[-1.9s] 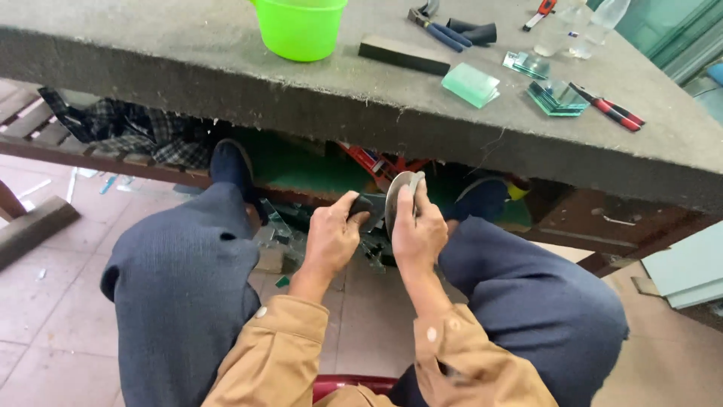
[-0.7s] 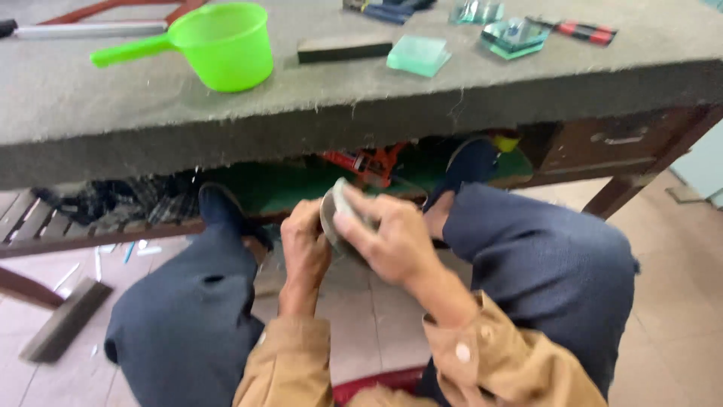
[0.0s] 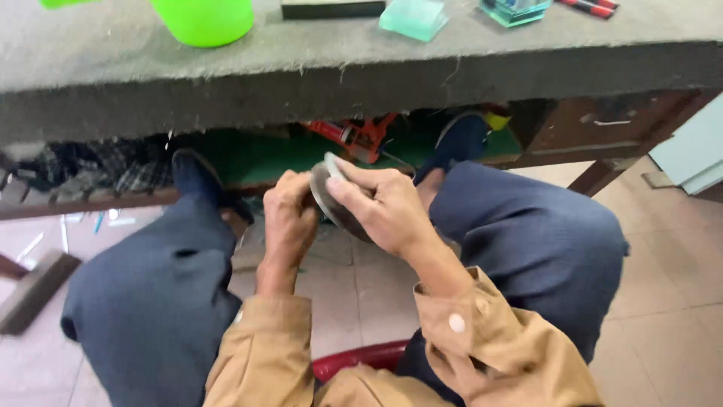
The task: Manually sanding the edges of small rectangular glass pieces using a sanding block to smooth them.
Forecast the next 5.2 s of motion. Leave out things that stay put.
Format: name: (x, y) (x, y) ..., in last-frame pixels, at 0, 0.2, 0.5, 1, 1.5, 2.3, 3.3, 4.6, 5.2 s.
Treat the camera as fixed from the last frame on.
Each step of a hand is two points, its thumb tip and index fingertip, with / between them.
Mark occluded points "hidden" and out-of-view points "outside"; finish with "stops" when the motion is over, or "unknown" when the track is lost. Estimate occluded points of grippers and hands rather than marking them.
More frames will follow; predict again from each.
round grey grooved sanding stone: (334, 199) (341, 190) (344, 184) (355, 181) (376, 179) (384, 167) (335, 164) (357, 161) (371, 158)
dark square glass piece: hidden (314, 186) (316, 178) (328, 178) (306, 168) (334, 162) hidden hidden (344, 187)
left hand: (324, 184)/(329, 183) (320, 186)/(326, 183) (326, 178)/(323, 172) (319, 181)/(334, 174) (312, 174)/(314, 166) (336, 163)/(316, 167) (347, 193)/(346, 180) (340, 206)/(347, 170) (340, 200)/(348, 181)
right hand: (338, 176)/(340, 156) (329, 167)/(333, 154) (338, 164)/(336, 157) (352, 158)/(360, 183) (369, 147)/(377, 166) (386, 129)/(381, 155) (336, 166)/(349, 139) (361, 146)/(363, 134) (362, 150)/(378, 130)

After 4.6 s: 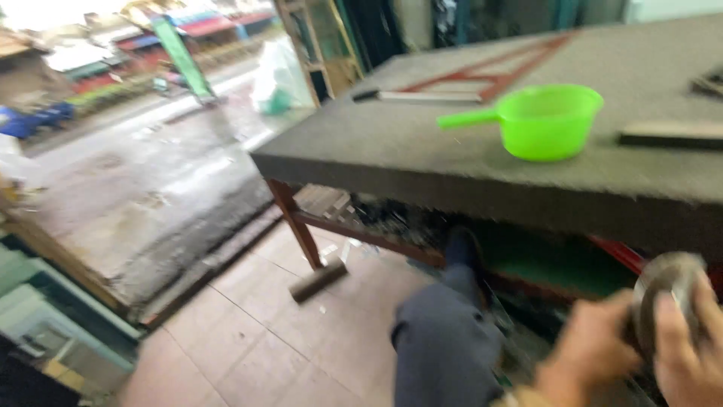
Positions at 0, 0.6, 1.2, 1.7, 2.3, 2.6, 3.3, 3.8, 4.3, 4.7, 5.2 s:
round grey grooved sanding stone: (664, 303) (699, 310) outside outside (644, 309) (673, 313) (676, 311) (668, 313) (690, 322) outside (651, 319)
dark square glass piece: hidden (636, 325) (632, 307) (629, 304) (598, 302) (624, 305) (626, 302) (628, 302) (630, 302) (631, 302) (605, 335)
left hand: (626, 343)/(650, 308) (625, 336)/(646, 321) (622, 314)/(626, 302) (630, 298)/(621, 286) (606, 296)/(627, 294) (614, 298)/(638, 305) (608, 296)/(635, 299) (626, 310)/(634, 303) (649, 323)/(645, 329) (623, 288)/(632, 290) (642, 291)/(653, 321)
right hand: (681, 290)/(683, 276) (689, 296)/(720, 282) outside outside (655, 309)/(668, 277) (675, 307)/(684, 284) (681, 303)/(685, 289) (656, 317)/(686, 287) (679, 314)/(722, 292) outside (670, 324)/(675, 279)

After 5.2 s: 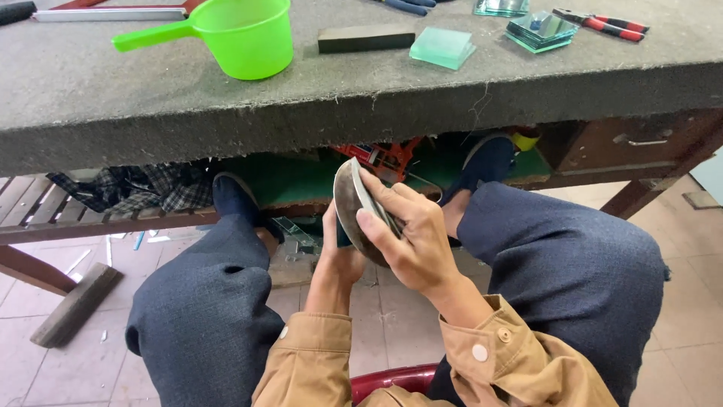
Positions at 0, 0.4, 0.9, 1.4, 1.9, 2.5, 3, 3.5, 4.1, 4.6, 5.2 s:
round grey grooved sanding stone: (355, 210) (393, 190) (437, 177) (413, 192) (397, 184) (396, 182) (426, 199) (465, 169) (463, 174) (405, 192) (388, 199)
dark square glass piece: (342, 234) (369, 219) (363, 200) (370, 184) (368, 192) (372, 194) (356, 197) (357, 143) (360, 142) (377, 206) (375, 207)
left hand: (354, 186)/(368, 207) (372, 202)/(391, 224) (352, 191)/(347, 201) (367, 189)/(351, 184) (382, 195)/(391, 183) (370, 211)/(373, 200) (345, 192)/(346, 185) (353, 145)/(348, 129) (352, 145)/(349, 138) (372, 202)/(369, 202) (369, 226)/(369, 207)
right hand: (364, 209)/(362, 169) (397, 171)/(399, 156) (451, 145)/(456, 131) (421, 162)/(430, 151) (393, 179)/(412, 150) (396, 171)/(405, 154) (442, 166)/(433, 174) (487, 131)/(452, 161) (481, 142)/(456, 169) (406, 173)/(412, 153) (398, 180)/(391, 193)

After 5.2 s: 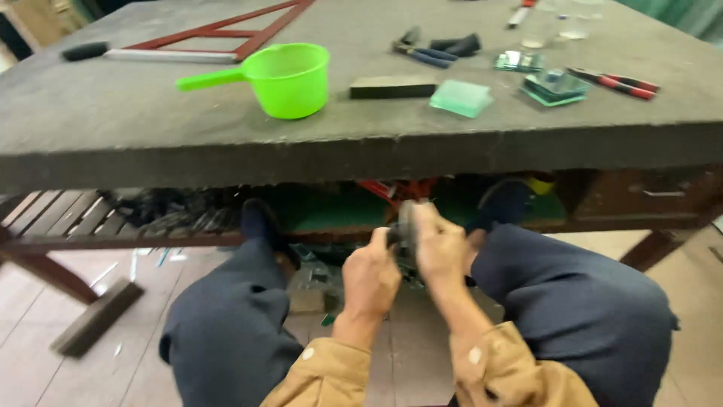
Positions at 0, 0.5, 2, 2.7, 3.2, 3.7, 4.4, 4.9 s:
round grey grooved sanding stone: (407, 231) (408, 229) (400, 247) (398, 252) (397, 256) (412, 244) (396, 236) (364, 258)
dark square glass piece: (393, 237) (383, 240) (377, 254) (392, 254) (385, 247) (379, 240) (365, 232) (385, 235)
left hand: (387, 256)/(387, 237) (383, 248)/(381, 234) (371, 250)/(388, 244) (379, 259)/(389, 237) (366, 253)/(383, 234) (371, 250)/(388, 239) (358, 218)/(367, 235) (371, 229)/(377, 249)
right hand: (417, 213)/(410, 226) (407, 215)/(414, 203) (392, 234)/(396, 221) unknown

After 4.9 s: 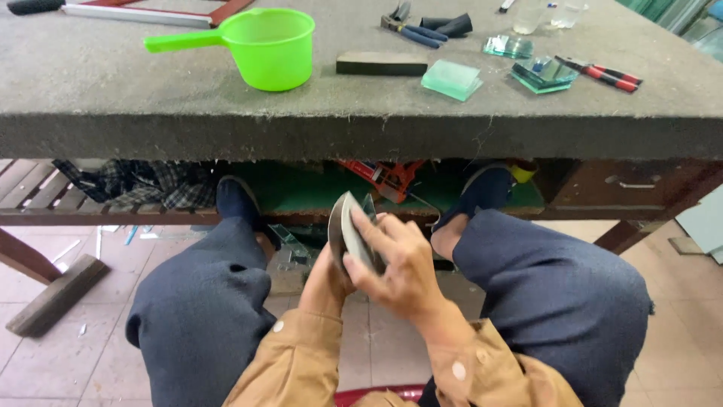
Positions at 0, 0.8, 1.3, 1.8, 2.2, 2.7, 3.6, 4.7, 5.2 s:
round grey grooved sanding stone: (347, 234) (372, 211) (366, 217) (368, 216) (367, 212) (381, 200) (389, 205) hidden hidden
dark square glass piece: (368, 211) (353, 244) (353, 251) (355, 254) (354, 251) (366, 241) (367, 229) hidden hidden
left hand: (354, 205)/(359, 226) (363, 221)/(362, 240) (367, 231)/(362, 248) (369, 240)/(362, 254) (367, 243)/(358, 256) (377, 235)/(373, 251) (396, 230)/(383, 222) (395, 196)/(411, 215) (408, 181)/(415, 204)
right hand: (353, 240)/(362, 198) (365, 225)/(375, 189) (353, 234)/(363, 199) (361, 232)/(369, 197) (366, 229)/(373, 195) (392, 202)/(399, 183) (386, 206)/(405, 177) unknown

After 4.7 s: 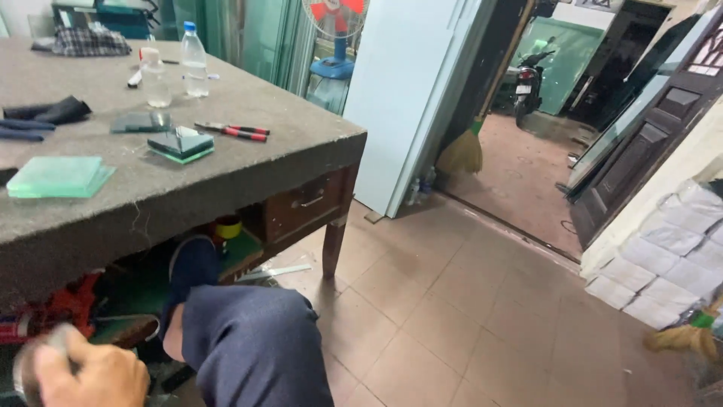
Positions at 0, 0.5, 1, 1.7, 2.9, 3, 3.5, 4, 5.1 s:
round grey grooved sanding stone: hidden hidden outside (7, 397) outside outside outside outside outside
left hand: (47, 361)/(86, 370) (45, 338)/(77, 359) outside outside outside outside outside outside outside

